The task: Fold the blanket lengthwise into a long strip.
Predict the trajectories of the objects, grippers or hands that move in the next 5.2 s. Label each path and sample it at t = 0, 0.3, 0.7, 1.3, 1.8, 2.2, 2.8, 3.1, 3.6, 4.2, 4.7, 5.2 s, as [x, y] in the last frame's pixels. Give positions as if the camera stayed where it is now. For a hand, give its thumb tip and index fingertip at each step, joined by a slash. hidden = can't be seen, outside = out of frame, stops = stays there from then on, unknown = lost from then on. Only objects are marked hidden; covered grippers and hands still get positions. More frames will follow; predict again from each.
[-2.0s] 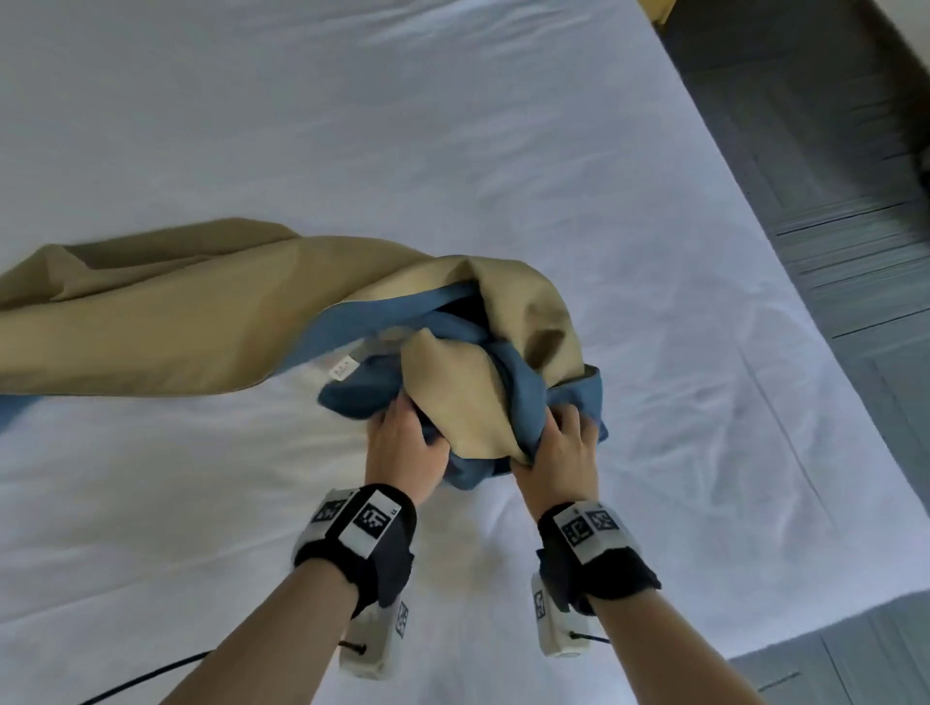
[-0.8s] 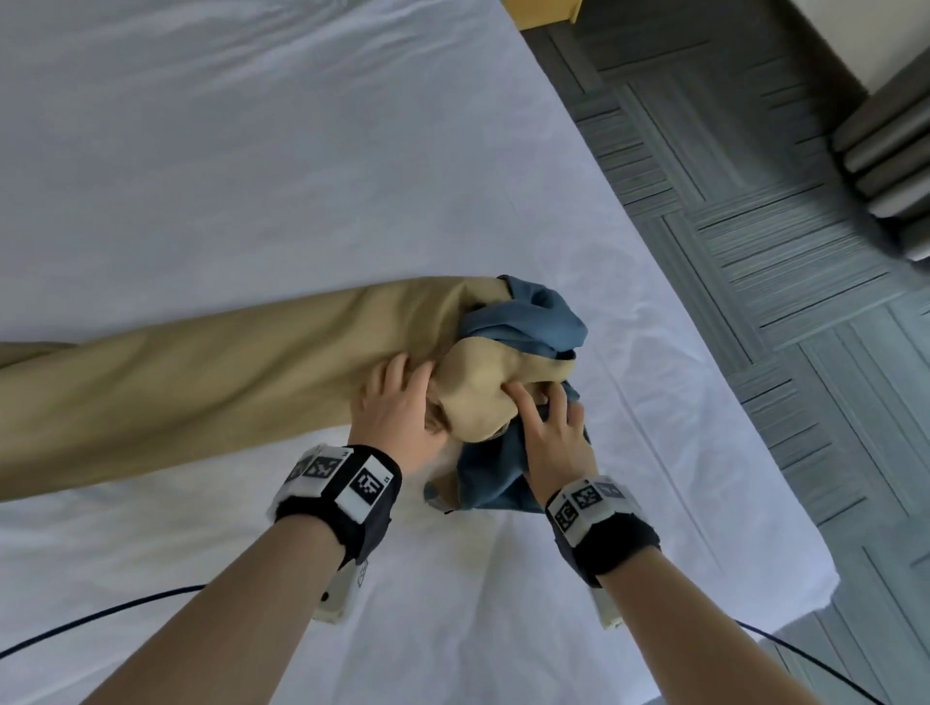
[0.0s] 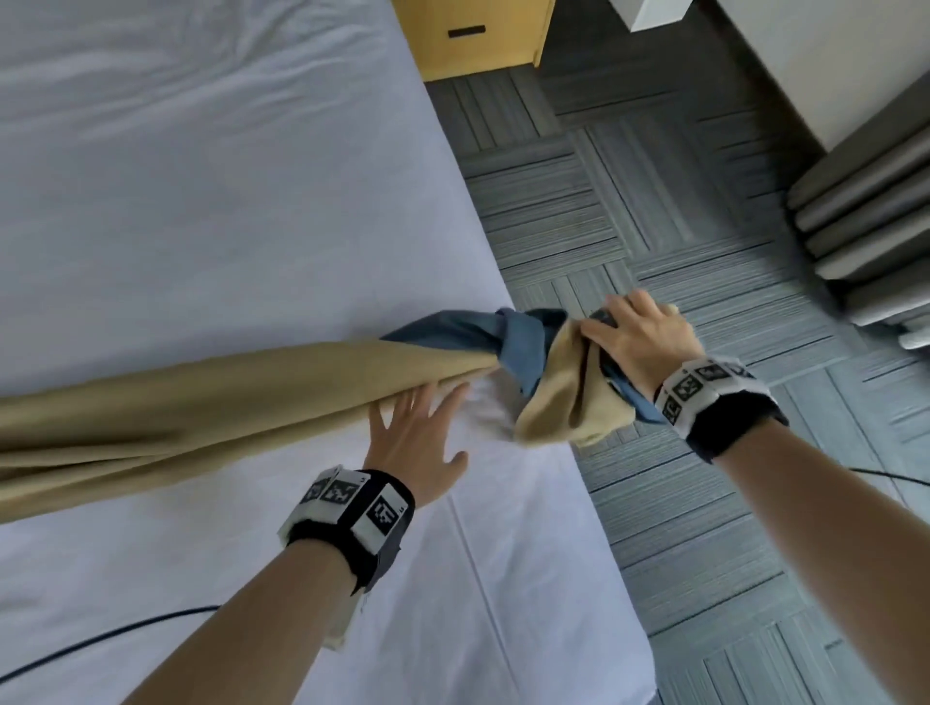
blue and tan blanket: [247, 400] [263, 386] [237, 392] [191, 402] outside outside outside outside outside outside outside outside
left hand: [466, 449]/[462, 380] [454, 401]/[462, 365] [376, 396]/[343, 317] [414, 392]/[406, 314] [70, 509]/[63, 452] outside outside outside outside outside outside outside
right hand: [604, 345]/[580, 321] [624, 390]/[596, 326] [502, 372]/[511, 302] [538, 355]/[532, 303] [245, 462]/[201, 411] outside outside outside outside outside outside outside

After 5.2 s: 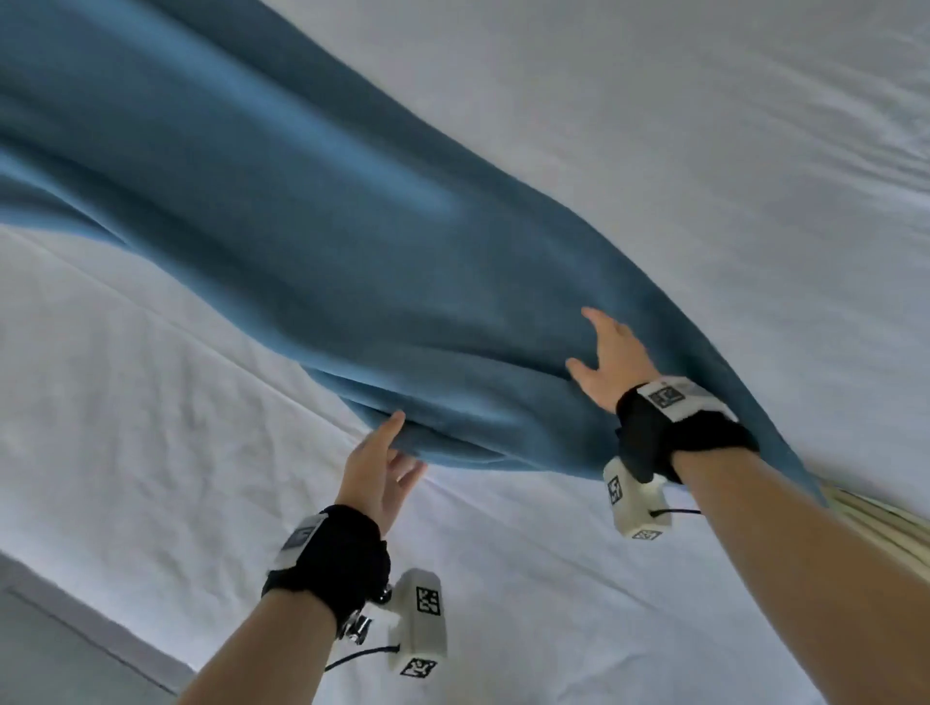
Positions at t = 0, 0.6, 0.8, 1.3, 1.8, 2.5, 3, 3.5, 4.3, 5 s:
blue and tan blanket: [378, 254] [325, 283] [336, 287] [434, 325] [496, 346] [595, 371] [715, 419] [715, 423] [766, 491] [843, 586]
left hand: [406, 416]/[414, 414] [331, 494]/[336, 488] [412, 475]/[419, 467] [590, 468]/[575, 447] [693, 495]/[685, 482] [791, 592]/[764, 555] [853, 553]/[839, 542] [790, 550]/[792, 530] outside/[895, 577] outside
right hand: [570, 360]/[585, 315] [419, 459]/[414, 400] [464, 427]/[463, 377] [733, 511]/[725, 446] [803, 544]/[797, 489] [898, 576]/outside outside outside outside outside

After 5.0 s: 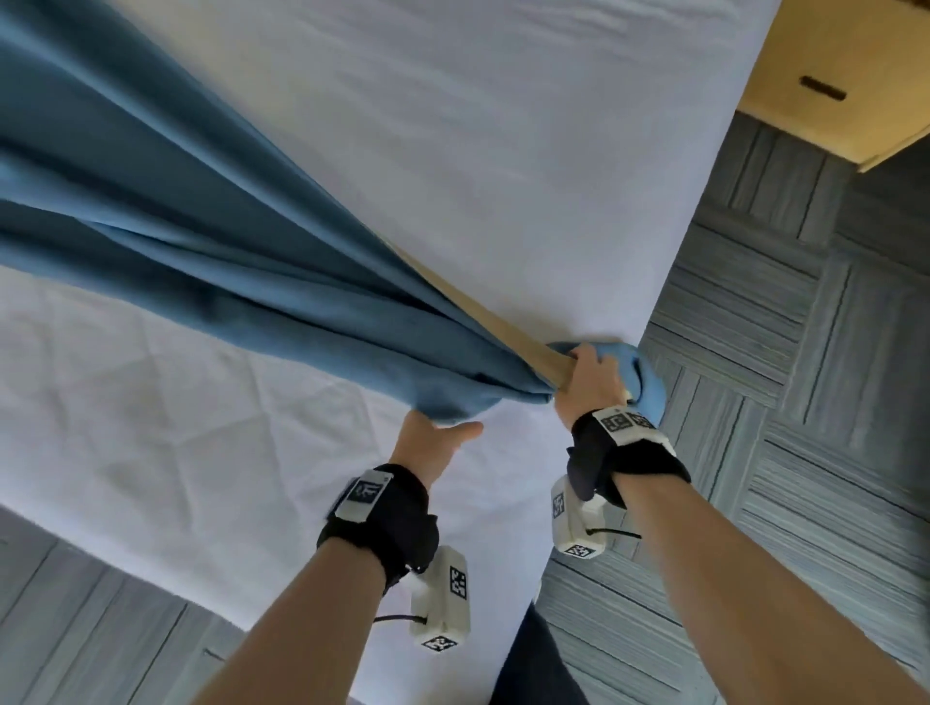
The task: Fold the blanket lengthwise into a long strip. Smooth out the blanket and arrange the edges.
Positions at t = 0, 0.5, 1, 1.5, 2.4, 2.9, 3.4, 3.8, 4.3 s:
blue and tan blanket: [218, 225] [275, 234] [344, 282] [382, 334] [443, 338] [458, 341] [470, 345] [450, 330] [439, 309]
left hand: [479, 420]/[469, 398] [407, 395]/[405, 384] [575, 388]/[546, 375] [483, 548]/[478, 558] [618, 449]/[619, 459] [619, 525]/[592, 544] [575, 650]/[566, 650] [487, 564]/[481, 574] [495, 636]/[494, 644]
right hand: [565, 393]/[571, 363] [639, 312]/[631, 303] [607, 395]/[603, 384] [649, 348]/[644, 340] [622, 406]/[610, 398] [678, 322]/[668, 327] [711, 260]/[716, 264] [644, 269]/[642, 269] [695, 198]/[692, 202]

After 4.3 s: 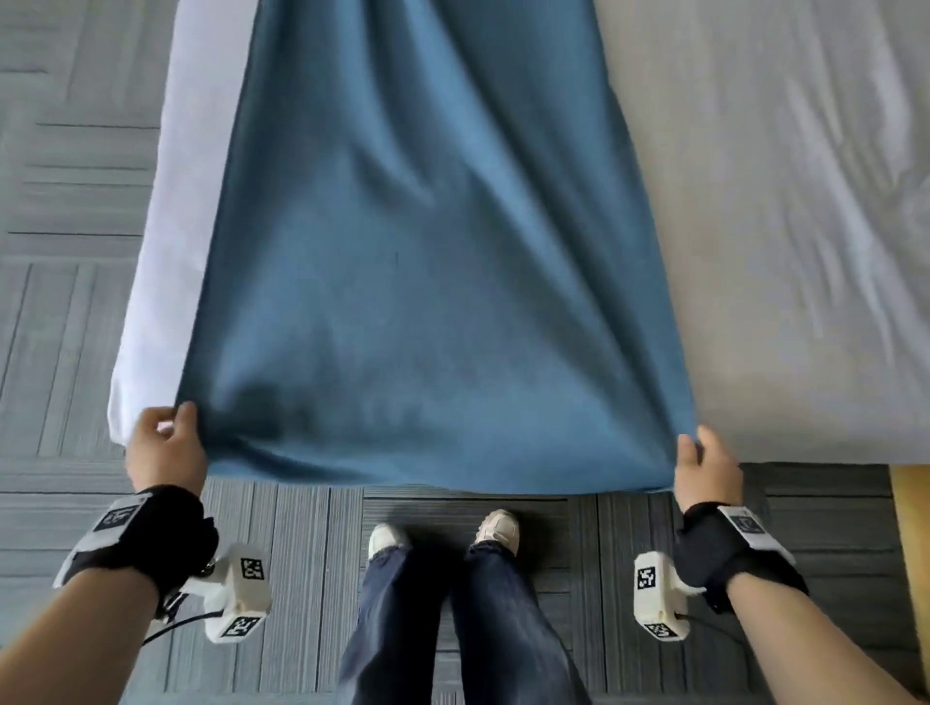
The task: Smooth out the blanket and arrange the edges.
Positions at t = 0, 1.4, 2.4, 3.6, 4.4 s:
blue and tan blanket: [429, 233] [438, 258] [430, 246] [447, 216] [457, 169]
left hand: [184, 406]/[184, 416] [236, 461]/[233, 450] [200, 381]/[201, 388] [209, 234]/[204, 238] [245, 84]/[254, 90]
right hand: [684, 434]/[687, 440] [605, 487]/[606, 479] [655, 379]/[651, 396] [325, 355]/[338, 310] [321, 226]/[364, 210]

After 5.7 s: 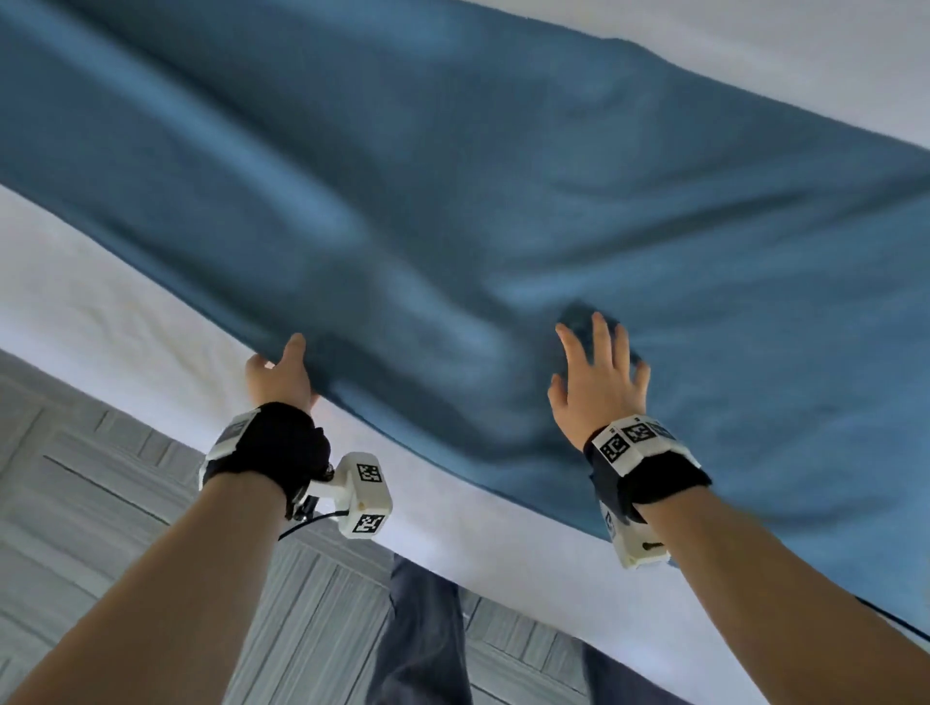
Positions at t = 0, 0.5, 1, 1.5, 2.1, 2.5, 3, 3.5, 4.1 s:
blue and tan blanket: [465, 240] [397, 229] [470, 275] [470, 275] [481, 260] [491, 246] [479, 275] [418, 229] [351, 187]
left hand: [301, 335]/[290, 343] [178, 348]/[184, 354] [314, 192]/[313, 192] [435, 33]/[441, 31] [445, 13]/[437, 12] outside [367, 141]/[382, 99] [178, 310]/[217, 281] [26, 252]/[29, 246]
right hand: [559, 377]/[566, 324] [397, 357]/[394, 307] [570, 230]/[569, 196] [671, 115]/[673, 89] [657, 73]/[655, 77] [646, 50]/[654, 29] [499, 220]/[492, 178] [266, 442]/[300, 392] [215, 330]/[215, 302]

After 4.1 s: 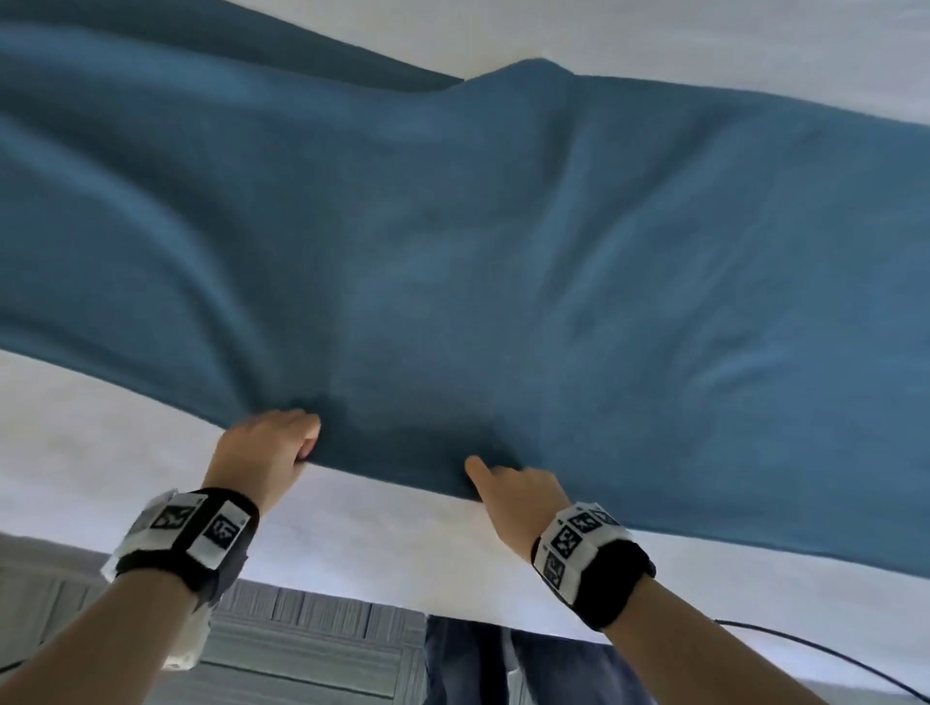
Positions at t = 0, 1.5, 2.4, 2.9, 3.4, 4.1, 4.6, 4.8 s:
blue and tan blanket: [465, 283] [415, 288] [432, 278] [412, 279] [360, 264] [310, 232] [298, 229] [293, 233]
left hand: [281, 467]/[293, 462] [296, 28]/[301, 24] [295, 57]/[294, 13] [234, 159]/[244, 121] outside/[27, 305] outside outside outside
right hand: [496, 492]/[475, 459] [491, 62]/[508, 53] [488, 70]/[507, 41] [397, 188]/[386, 173] [177, 371]/[205, 308] [57, 359]/[77, 330] outside/[7, 342] outside

